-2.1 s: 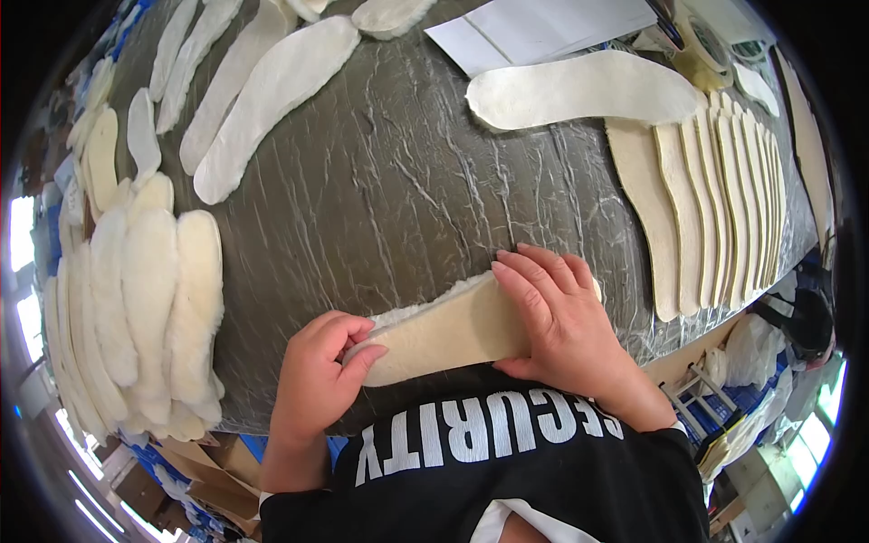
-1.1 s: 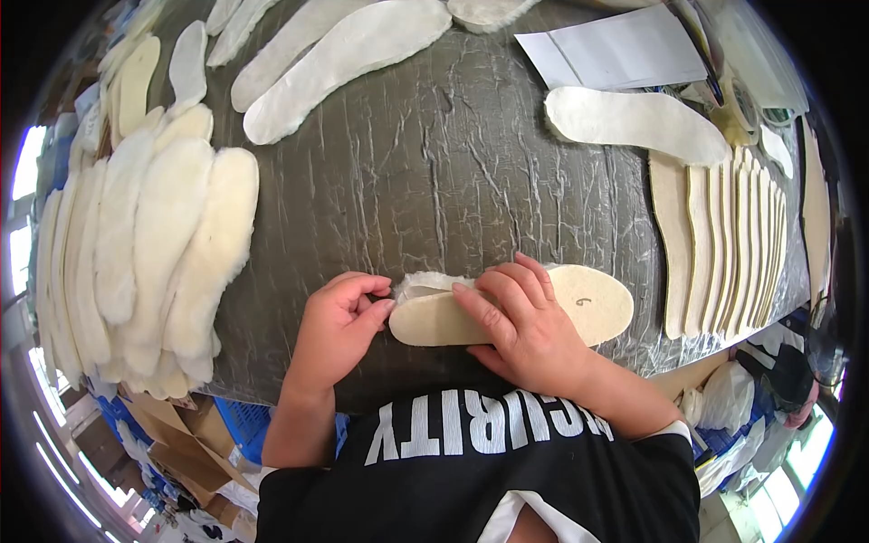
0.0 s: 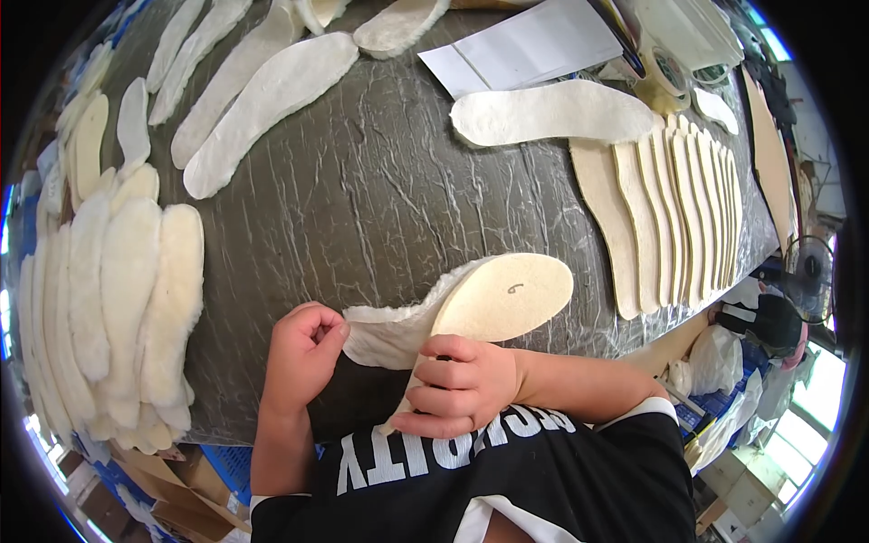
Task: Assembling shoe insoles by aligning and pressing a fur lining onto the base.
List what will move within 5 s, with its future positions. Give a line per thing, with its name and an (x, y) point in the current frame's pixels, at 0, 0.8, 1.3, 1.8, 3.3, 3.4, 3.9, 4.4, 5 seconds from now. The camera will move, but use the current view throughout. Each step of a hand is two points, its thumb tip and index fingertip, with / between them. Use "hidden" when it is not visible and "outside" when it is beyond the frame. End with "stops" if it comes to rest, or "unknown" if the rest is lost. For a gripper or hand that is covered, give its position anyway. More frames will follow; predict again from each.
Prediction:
beige insole with white fur lining: (459, 315) (431, 320) (438, 316) (438, 317) (436, 316) (432, 320) (424, 350) (426, 350) (473, 310)
left hand: (342, 329)/(340, 333) (340, 312)/(365, 314) (347, 302)/(362, 313) (352, 304)/(365, 306) (357, 319)/(367, 326) (351, 333)/(357, 339) (338, 382)/(332, 384) (364, 382)/(358, 345) (346, 296)/(343, 294)
right hand: (414, 406)/(393, 414) (424, 355)/(381, 306) (427, 351)/(390, 305) (430, 354)/(388, 293) (419, 360)/(394, 275) (414, 357)/(396, 258) (418, 386)/(412, 343) (415, 382)/(424, 351) (365, 320)/(377, 303)

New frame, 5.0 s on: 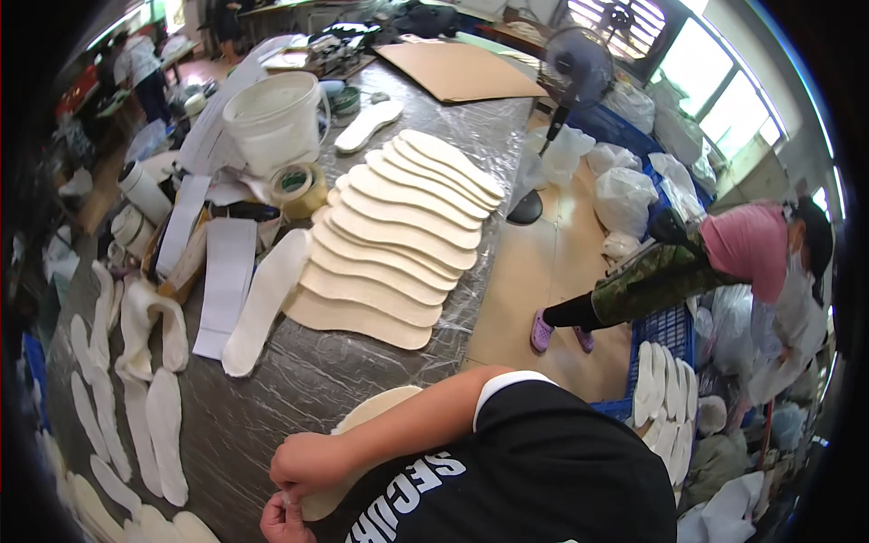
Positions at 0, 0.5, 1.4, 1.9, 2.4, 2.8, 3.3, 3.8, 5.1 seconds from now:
beige insole with white fur lining: (353, 441) (332, 431) (325, 433) (329, 442) (325, 443) (327, 451) (340, 450) (338, 450) (396, 492)
left hand: (284, 498)/(287, 498) (261, 474)/(252, 461) (258, 477)/(254, 462) (257, 488)/(257, 473) (268, 494)/(265, 477) (261, 502)/(254, 485) (269, 494)/(264, 481) (276, 493)/(269, 477) (331, 509)/(321, 515)
right hand: (295, 501)/(296, 488) (368, 442)/(365, 428) (357, 460)/(357, 454) (364, 467)/(372, 463) (359, 468)/(367, 466) (369, 478)/(365, 474) (414, 445)/(365, 415) (358, 493)/(299, 452) (362, 506)/(339, 511)

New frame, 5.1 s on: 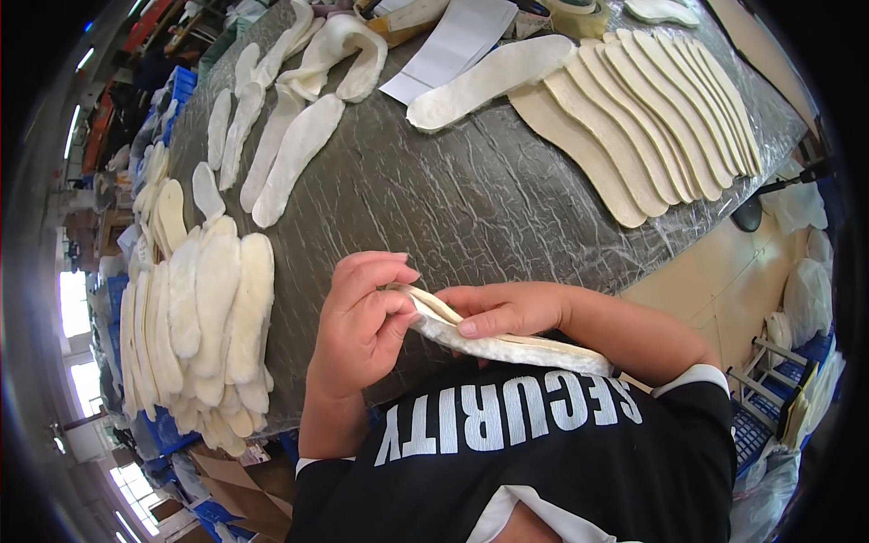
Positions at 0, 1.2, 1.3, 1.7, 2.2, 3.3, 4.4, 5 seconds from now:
beige insole with white fur lining: (496, 345) (503, 332) (498, 330) (477, 304) (475, 298) (421, 267) (460, 315) (461, 333)
left hand: (419, 312)/(404, 310) (437, 311)/(433, 303) (438, 312)/(435, 303) (452, 315)/(449, 301) (459, 318)/(461, 303) (395, 263)/(420, 260) (446, 334)/(450, 319) (454, 339)/(458, 329)
right hand: (452, 333)/(418, 320) (470, 358)/(428, 288) (467, 358)/(426, 284) (470, 356)/(428, 254) (466, 340)/(440, 233) (438, 227)/(437, 254) (497, 318)/(497, 313) (477, 327)/(487, 329)

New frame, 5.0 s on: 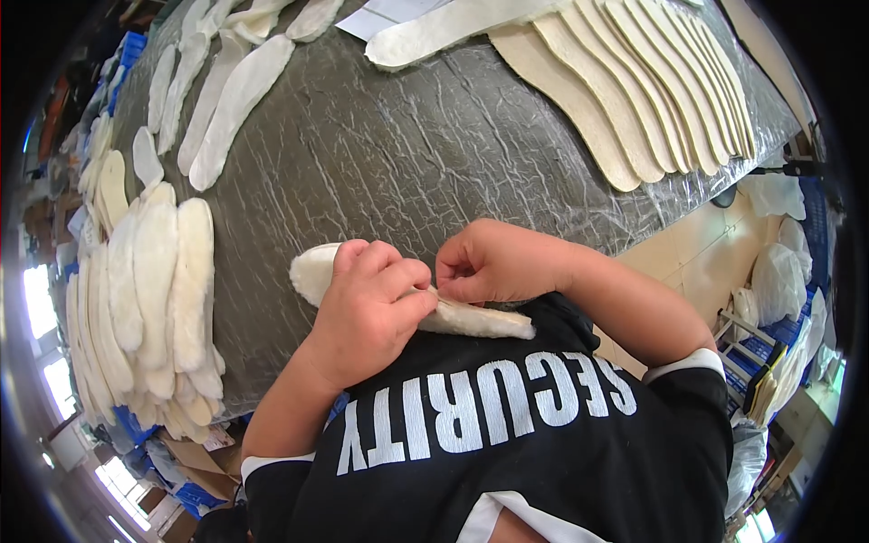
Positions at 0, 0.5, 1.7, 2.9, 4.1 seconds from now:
beige insole with white fur lining: (428, 304) (426, 318) (443, 337) (428, 334) (423, 326)
left hand: (419, 312)/(424, 301) (421, 330)/(417, 324) (432, 350)/(429, 334) (406, 337)/(405, 332) (408, 333)/(408, 323)
right hand: (446, 297)/(457, 298) (442, 305)/(447, 302) (476, 345)/(464, 329) (473, 347)/(438, 319) (431, 309)/(440, 309)

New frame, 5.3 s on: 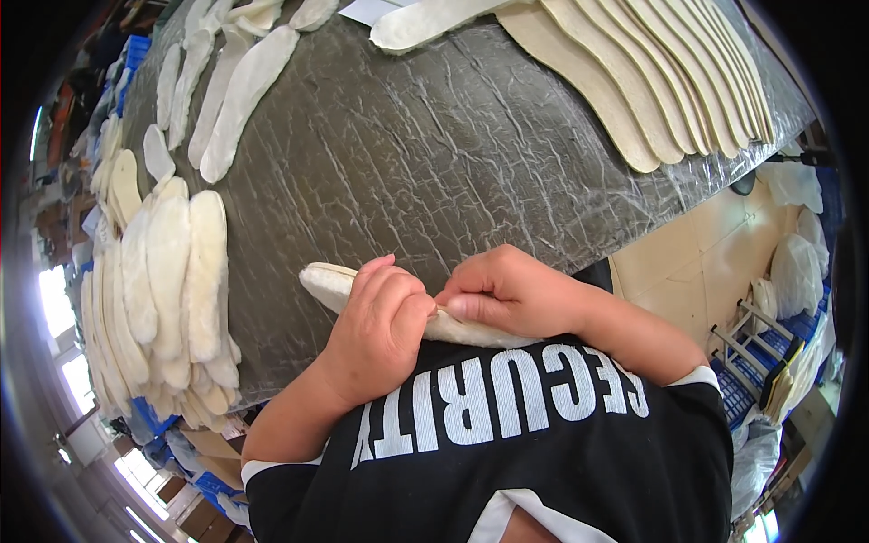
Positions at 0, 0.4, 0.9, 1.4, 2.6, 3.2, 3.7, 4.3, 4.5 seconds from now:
beige insole with white fur lining: (440, 320) (440, 315) (431, 316) (432, 312) (445, 316) (435, 321) (435, 308) (474, 279) (480, 278)
left hand: (422, 317)/(426, 312) (425, 322)/(417, 306) (410, 326)/(412, 298) (426, 331)/(418, 310) (428, 308)/(424, 316) (411, 314)/(378, 301) (391, 296)/(384, 290) (398, 284)/(395, 279) (392, 273)/(392, 270)
right hand: (452, 333)/(445, 309) (468, 322)/(446, 304) (469, 321)/(446, 305) (463, 319)/(469, 306) (454, 298)/(471, 307) (460, 321)/(465, 307) (471, 305)/(471, 291) (425, 299)/(430, 290) (428, 294)/(431, 287)

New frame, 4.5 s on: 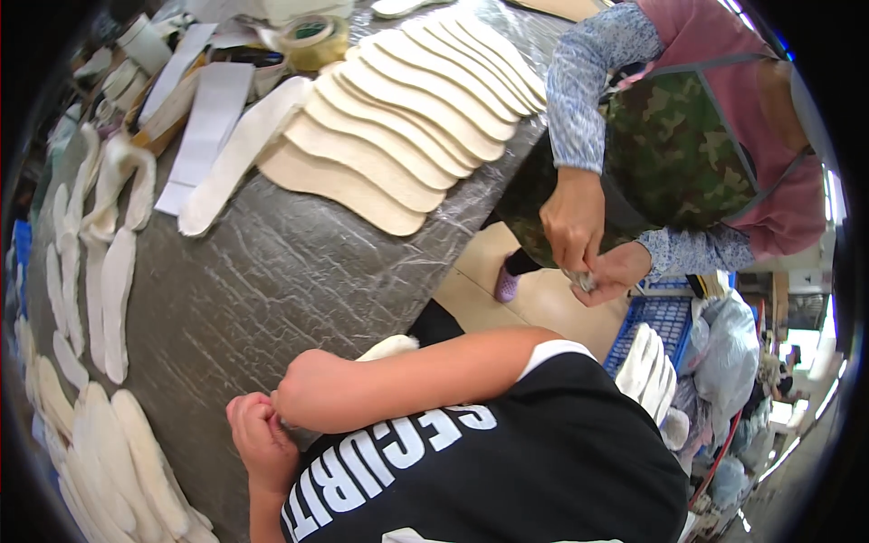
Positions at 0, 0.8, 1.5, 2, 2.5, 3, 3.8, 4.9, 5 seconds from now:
beige insole with white fur lining: (339, 387) (306, 415) (315, 415) (307, 418) (307, 417) (305, 411) (298, 419) (195, 313) (79, 378)
left hand: (273, 416)/(269, 415) (281, 425)/(270, 422) (288, 408)/(279, 411) (264, 430)/(253, 430) (281, 425)/(275, 425) (279, 424)/(271, 423) (276, 422)/(247, 413) (262, 417)/(241, 387) (174, 480)/(145, 459)
right hand: (308, 419)/(307, 412) (316, 409)/(305, 400) (325, 410)/(310, 397) (314, 418)/(323, 400) (321, 415)/(316, 401) (319, 411)/(301, 395) (305, 416)/(297, 400) (239, 298)/(216, 293) (230, 318)/(204, 309)

